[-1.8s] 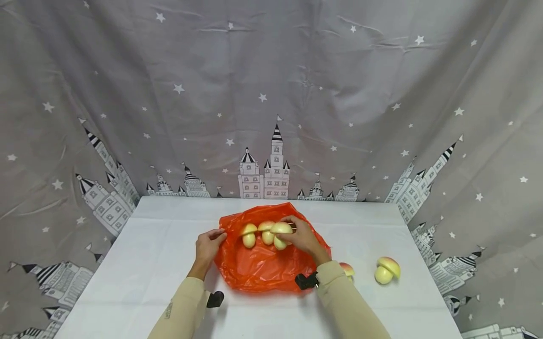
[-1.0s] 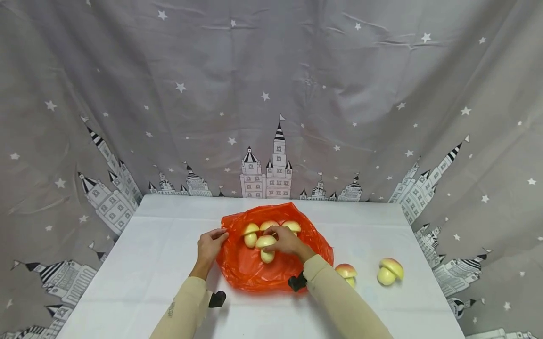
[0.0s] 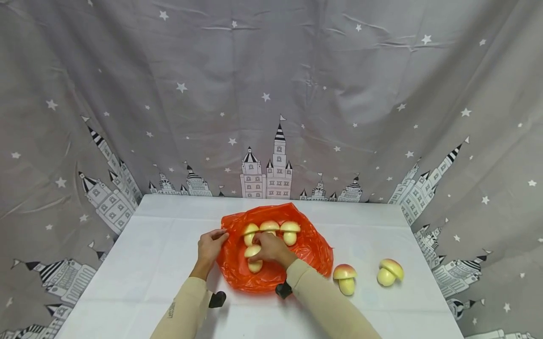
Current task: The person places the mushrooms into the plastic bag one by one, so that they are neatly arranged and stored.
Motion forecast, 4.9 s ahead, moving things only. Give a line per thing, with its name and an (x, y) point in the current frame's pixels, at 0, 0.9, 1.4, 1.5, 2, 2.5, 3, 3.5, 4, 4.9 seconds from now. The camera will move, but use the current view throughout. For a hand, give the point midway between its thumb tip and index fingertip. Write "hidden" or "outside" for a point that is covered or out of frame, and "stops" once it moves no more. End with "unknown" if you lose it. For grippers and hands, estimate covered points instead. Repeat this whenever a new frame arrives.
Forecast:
yellow toy mushroom: (344, 279) (344, 279) (344, 279) (344, 279) (344, 279) (344, 279) (347, 277) (349, 277) (348, 269) (335, 252)
right hand: (242, 253) (270, 242) (296, 239) (303, 239) (324, 256) (329, 267) (331, 265) (332, 266) (334, 258) (323, 241)

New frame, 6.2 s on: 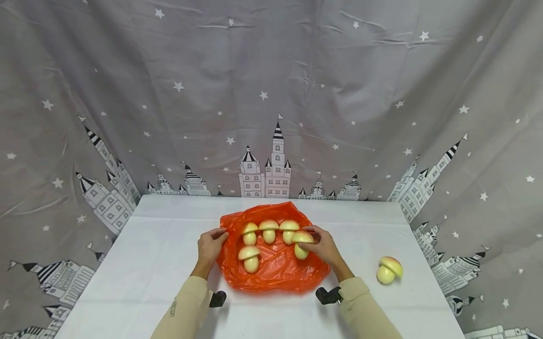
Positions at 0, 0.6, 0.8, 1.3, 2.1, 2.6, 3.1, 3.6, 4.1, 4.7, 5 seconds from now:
yellow toy mushroom: (302, 244) (286, 246) (280, 247) (273, 251) stops
right hand: (290, 235) (274, 238) (268, 239) (261, 243) (269, 239) (300, 227) (328, 228) (356, 236) (369, 250) (371, 259) (375, 257)

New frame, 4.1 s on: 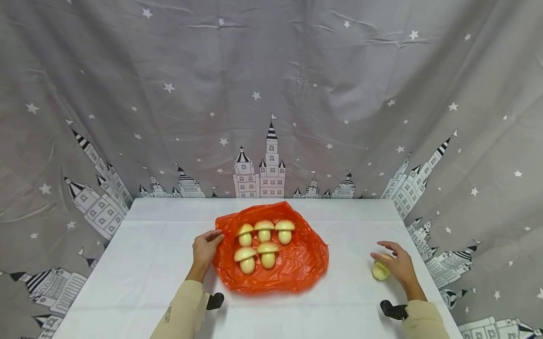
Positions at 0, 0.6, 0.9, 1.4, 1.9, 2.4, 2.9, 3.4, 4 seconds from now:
yellow toy mushroom: (383, 267) (380, 265) (380, 263) (370, 257) (356, 248) (339, 245) (328, 243) (317, 242) (298, 249)
right hand: (364, 248) (367, 256) (370, 255) (360, 249) (346, 239) (329, 236) (317, 234) (306, 235) (287, 241)

